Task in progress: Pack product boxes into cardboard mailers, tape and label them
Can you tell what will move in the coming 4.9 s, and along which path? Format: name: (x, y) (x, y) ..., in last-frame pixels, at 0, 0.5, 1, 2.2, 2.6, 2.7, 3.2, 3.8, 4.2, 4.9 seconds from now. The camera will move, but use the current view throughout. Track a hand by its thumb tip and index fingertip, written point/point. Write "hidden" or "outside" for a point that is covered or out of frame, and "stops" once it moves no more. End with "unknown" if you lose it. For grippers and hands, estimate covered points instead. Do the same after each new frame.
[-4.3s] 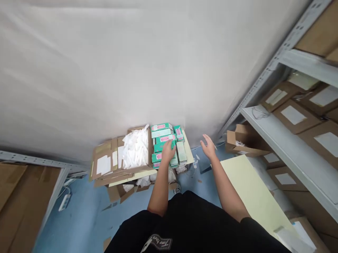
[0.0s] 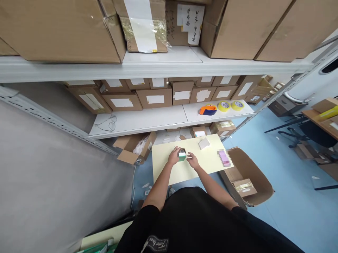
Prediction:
small green product box: (182, 155) (182, 154) (183, 155) (175, 156) (176, 157) (176, 158) (179, 159) stops
white tumbler bottle: hidden hidden (182, 154) (175, 154) (175, 151) (176, 149) (185, 141) (186, 135) stops
left hand: (179, 157)/(181, 148) (182, 159)/(178, 150) (182, 159)/(180, 151) (177, 160)/(174, 151) (176, 161)/(173, 152) (176, 160)/(173, 152) (179, 147)/(169, 135) (189, 131)/(181, 123) (193, 132)/(184, 126) (189, 130)/(183, 123)
right hand: (188, 159)/(187, 153) (185, 155)/(182, 150) (187, 153)/(186, 147) (175, 158)/(175, 153) (174, 153)/(176, 148) (177, 145)/(180, 141) (181, 133)/(188, 130) (187, 147)/(188, 124) (189, 146)/(190, 124) (189, 147)/(192, 125)

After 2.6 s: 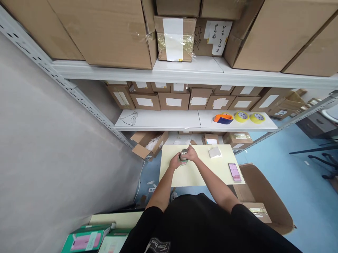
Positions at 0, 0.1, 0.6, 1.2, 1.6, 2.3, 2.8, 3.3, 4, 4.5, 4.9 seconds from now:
white tumbler bottle: (184, 154) (186, 151) (196, 144) (197, 139) (198, 138) (198, 138) (196, 140) (194, 140) (187, 149) (185, 153) (185, 155)
left hand: (183, 163)/(181, 154) (184, 163)/(182, 154) (188, 149)/(180, 137) (200, 136)/(194, 126) (204, 137)/(197, 130) (201, 134)/(196, 127) (199, 137)/(194, 128) (190, 130)/(184, 124) (189, 144)/(183, 138) (185, 149)/(180, 143) (187, 157)/(182, 149)
right hand: (183, 155)/(185, 150) (186, 148)/(190, 144) (193, 136)/(199, 135) (197, 150)/(201, 129) (198, 150)/(203, 129) (199, 151)/(205, 131) (197, 152)/(204, 131) (194, 151)/(201, 132) (185, 160)/(192, 143) (189, 153)/(190, 155) (188, 155)/(191, 157)

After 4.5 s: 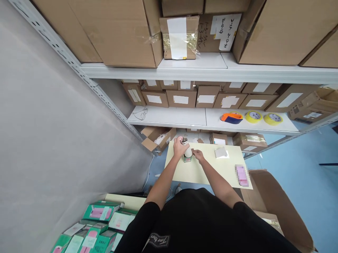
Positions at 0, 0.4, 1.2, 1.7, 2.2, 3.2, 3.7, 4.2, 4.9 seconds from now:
small green product box: (187, 157) (189, 157) (187, 156) (181, 150) (173, 145) (175, 145) stops
orange and blue tape dispenser: (231, 118) (231, 118) (231, 118) (231, 118) (231, 118) (231, 118) (227, 116) (226, 132) (224, 169)
left hand: (187, 145)/(184, 139) (190, 154)/(186, 145) unknown
right hand: (192, 150)/(194, 152) (192, 152)/(195, 154) (191, 153)/(191, 154) (184, 150)/(185, 149) (175, 143)/(177, 143) (236, 130)/(237, 124) (230, 122)/(228, 117) (226, 139)/(227, 134) (226, 175)/(225, 171)

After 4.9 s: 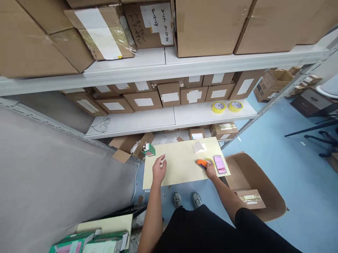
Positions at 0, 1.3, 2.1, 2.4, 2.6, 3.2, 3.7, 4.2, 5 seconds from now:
brown cardboard mailer with white labels: hidden outside outside outside outside outside hidden hidden (149, 237)
left hand: (165, 160)/(166, 155) outside unknown
right hand: (206, 169)/(204, 165) (126, 240)/(121, 227) outside outside outside outside unknown

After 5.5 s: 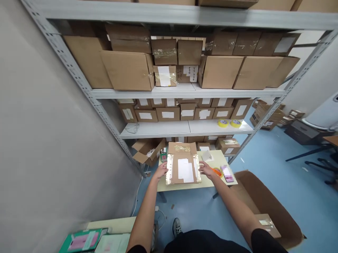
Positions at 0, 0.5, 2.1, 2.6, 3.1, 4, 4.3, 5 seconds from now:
right hand: (199, 171)/(198, 164) (192, 182)/(189, 171) (199, 157)/(198, 156) unknown

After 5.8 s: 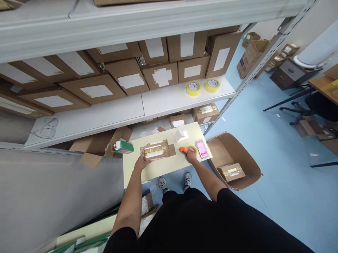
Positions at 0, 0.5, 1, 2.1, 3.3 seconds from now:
orange and blue tape dispenser: (187, 150) (162, 150) (162, 153) (164, 150) (170, 149)
brown cardboard mailer with white labels: (156, 150) (153, 153) (148, 155) (147, 154) hidden
left hand: (152, 161)/(143, 151) (154, 161)/(145, 151) (143, 153)/(144, 148) (133, 155)/(136, 158) unknown
right hand: (185, 155)/(187, 151) (159, 156)/(162, 151) (154, 158)/(158, 155) (158, 153)/(166, 152) (164, 153)/(171, 151)

